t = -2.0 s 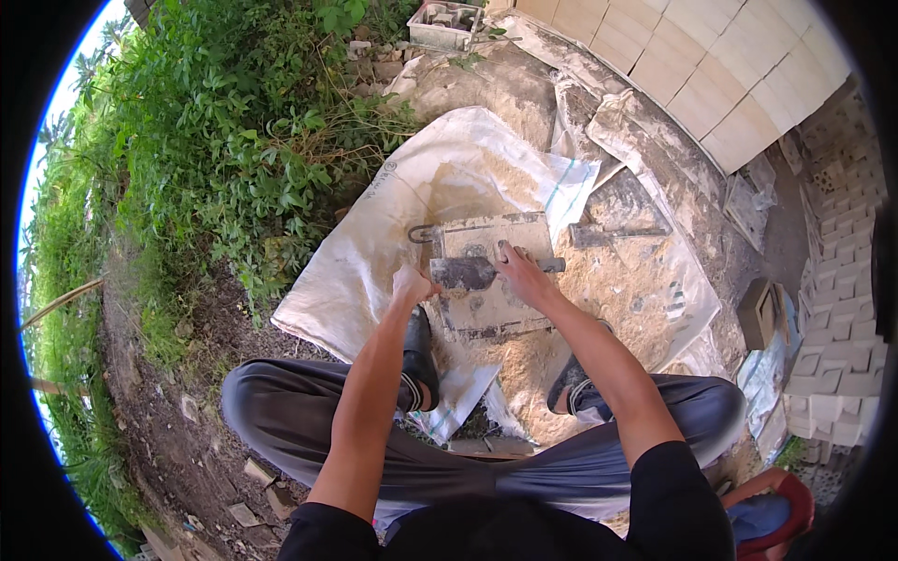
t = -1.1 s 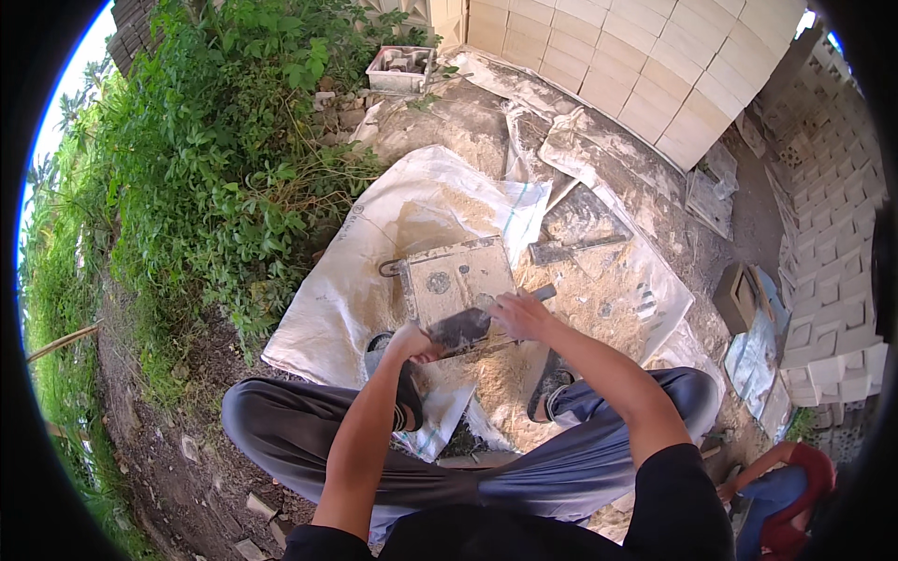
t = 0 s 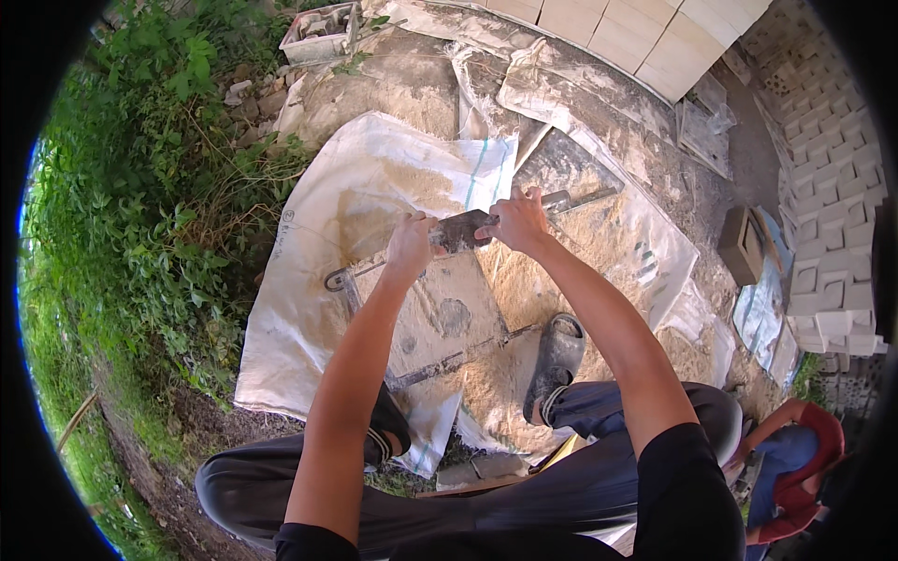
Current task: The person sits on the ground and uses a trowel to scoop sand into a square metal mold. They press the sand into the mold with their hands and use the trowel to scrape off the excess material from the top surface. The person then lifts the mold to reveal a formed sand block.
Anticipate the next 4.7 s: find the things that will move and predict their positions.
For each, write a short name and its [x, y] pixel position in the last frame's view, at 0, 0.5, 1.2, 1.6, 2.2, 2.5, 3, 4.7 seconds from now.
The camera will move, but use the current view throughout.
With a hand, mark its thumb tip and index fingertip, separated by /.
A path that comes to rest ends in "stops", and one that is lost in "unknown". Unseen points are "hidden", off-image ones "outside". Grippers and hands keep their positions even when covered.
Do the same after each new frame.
metal trowel: [471, 227] [487, 266] [501, 336] [535, 239] [482, 292] [448, 293] [381, 326] [554, 262]
left hand: [440, 254]/[435, 221] [453, 293]/[448, 264] [461, 350]/[457, 322] [441, 312]/[409, 288] [370, 301]/[344, 289] [363, 313]/[365, 303] [351, 312]/[372, 300] [464, 350]/[436, 316]
right hand: [478, 237]/[496, 219] [490, 278]/[509, 259] [511, 339]/[525, 321] [555, 267]/[572, 254] [481, 327]/[497, 301] [446, 328]/[463, 302] [408, 357]/[401, 325] [552, 293]/[562, 286]

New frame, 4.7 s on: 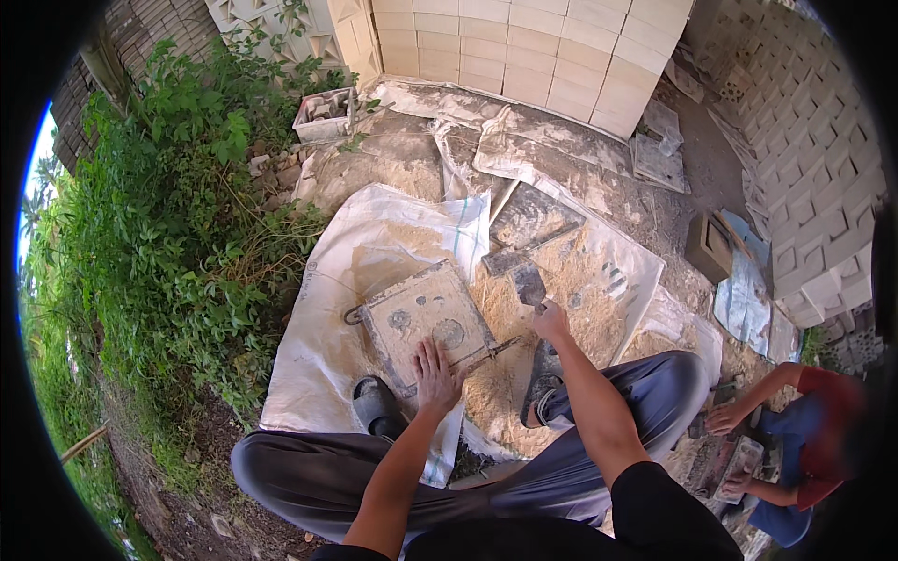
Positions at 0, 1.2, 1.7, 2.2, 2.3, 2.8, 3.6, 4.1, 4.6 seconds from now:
metal trowel: [530, 289] [535, 343] [529, 357] [523, 369] [521, 367] [491, 327] [484, 271] [481, 264] [490, 262]
left hand: [463, 366]/[437, 340] [465, 400]/[457, 380] [481, 395]/[486, 374] [505, 401]/[489, 373] [508, 404]/[496, 374] [436, 346]/[424, 323] [420, 307]/[394, 292] [426, 326]/[418, 306] [428, 294]/[409, 281]
right hand: [532, 314]/[540, 308] [555, 338]/[547, 338] [548, 358]/[536, 354] [532, 377]/[531, 368] [531, 381]/[530, 371] [499, 328]/[503, 320] [509, 275]/[529, 271] [500, 265]/[521, 261] [506, 264]/[530, 263]

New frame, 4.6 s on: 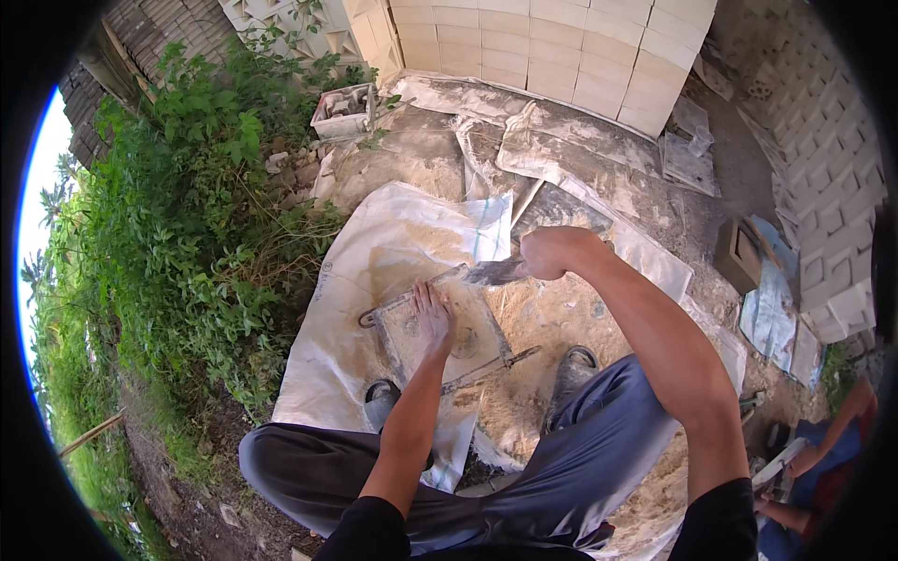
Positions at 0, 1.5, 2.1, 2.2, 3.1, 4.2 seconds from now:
metal trowel: [505, 269] [510, 267] [508, 268] [508, 266] [508, 265] [460, 272]
left hand: [445, 297]/[425, 282] [460, 299]/[446, 278] [463, 292]/[459, 282] [462, 291]/[459, 284] [440, 287]/[440, 281] [429, 328]/[416, 305]
right hand: [523, 273]/[548, 271] [534, 269]/[550, 271] [561, 266]/[530, 271] [560, 266]/[528, 272] [549, 263]/[525, 269] [474, 303]/[486, 289]

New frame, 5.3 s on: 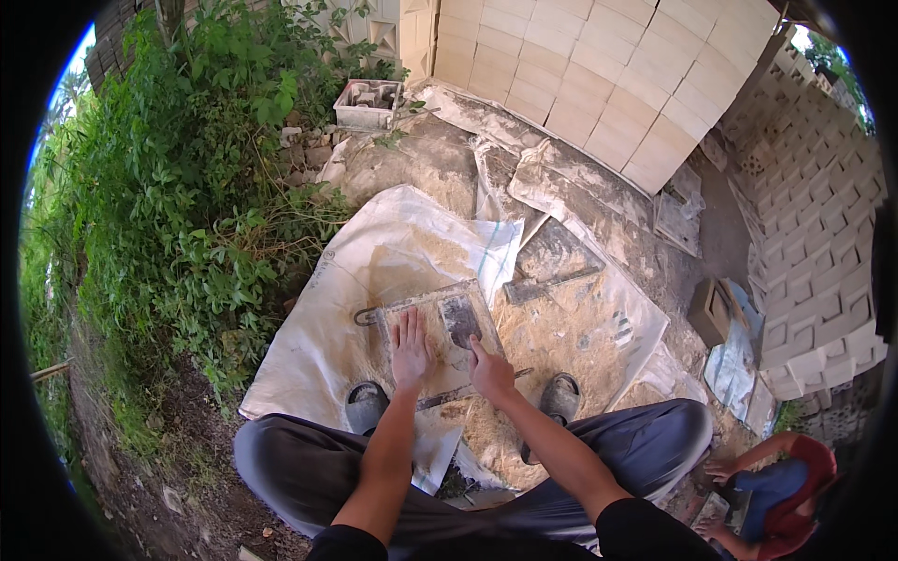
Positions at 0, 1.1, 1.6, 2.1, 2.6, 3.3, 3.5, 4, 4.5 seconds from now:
metal trowel: [463, 330] [462, 329] [527, 286] [497, 303] [458, 343] [448, 304] [420, 335] [490, 341] [474, 370]
left hand: [426, 334]/[418, 309] [437, 340]/[423, 316] [476, 318]/[460, 294] [435, 323]/[424, 302] [411, 333]/[400, 315] [391, 333]/[382, 318] [387, 334]/[379, 320] [416, 347]/[405, 326] [398, 366]/[392, 352]
right hand: [472, 353]/[474, 332] [471, 354]/[474, 334] [526, 315]/[532, 302] [502, 332]/[513, 317] [455, 367]/[467, 353] [471, 327]/[473, 315] [451, 353]/[449, 339] [522, 347]/[514, 336] [502, 387]/[497, 373]

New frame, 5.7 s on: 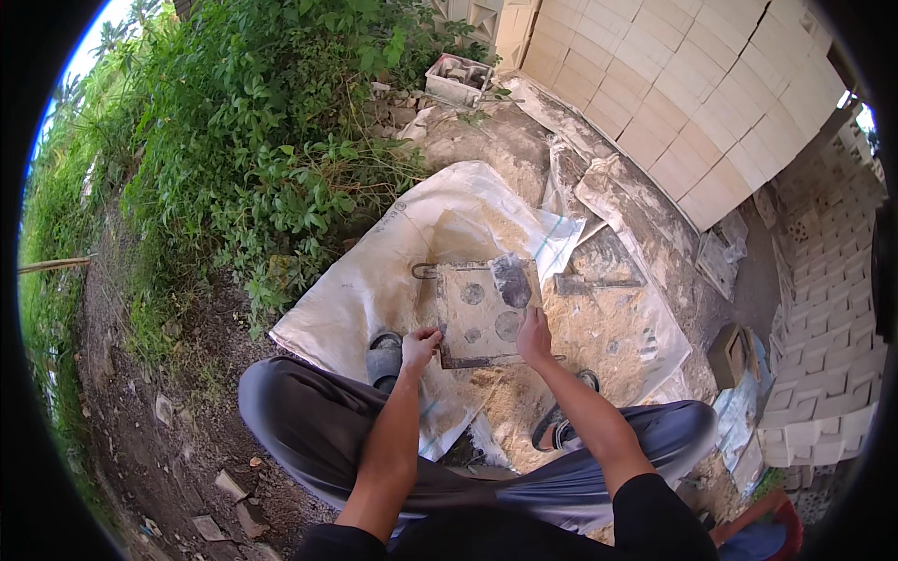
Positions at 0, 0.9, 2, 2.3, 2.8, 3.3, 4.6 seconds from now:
metal trowel: [515, 289] [492, 372] [610, 327] [608, 336] [613, 345] stops
left hand: [439, 332]/[439, 330] [410, 315]/[404, 312] [552, 333]/[553, 316] [540, 292]/[541, 286] [451, 260]/[433, 248] [437, 304]/[418, 312] [394, 340]/[386, 336]
right hand: [521, 320]/[526, 309] [524, 365]/[512, 357] [621, 343]/[626, 339] [617, 356]/[621, 352] [610, 287]/[611, 283] [537, 305]/[535, 319] [447, 441]/[451, 441]

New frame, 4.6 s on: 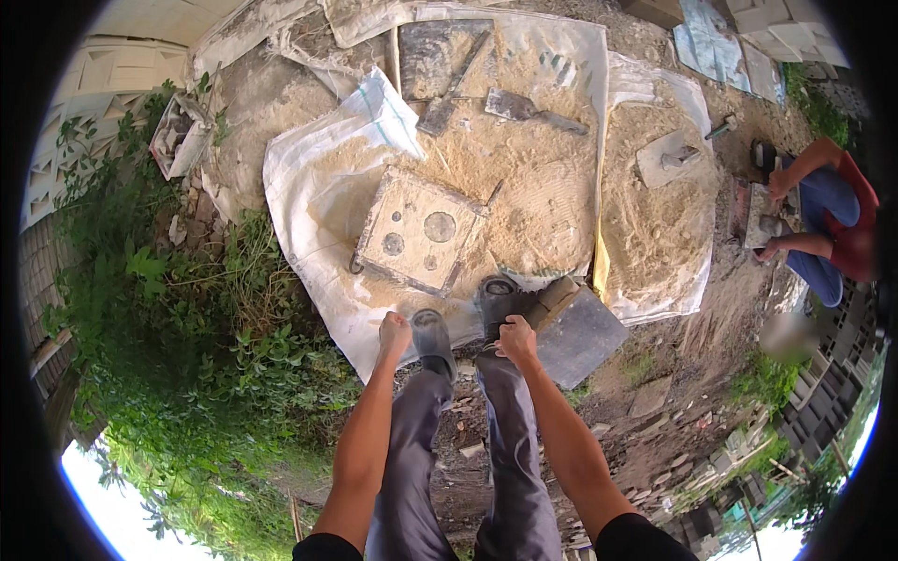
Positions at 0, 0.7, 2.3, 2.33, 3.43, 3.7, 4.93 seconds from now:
white woven sack: [354, 217] [397, 274] [377, 275] stops
left hand: [405, 319]/[400, 320] [380, 363]/[375, 363] [418, 274]/[410, 257] [420, 276]/[414, 259] [395, 244]/[390, 230] [382, 260]/[360, 253] [443, 276]/[429, 261]
right hand: [503, 328]/[507, 318] [452, 348]/[466, 349] [459, 273]/[464, 258] [458, 274]/[462, 259] [443, 230]/[444, 216] [489, 252]/[494, 239] [459, 256]/[469, 236]

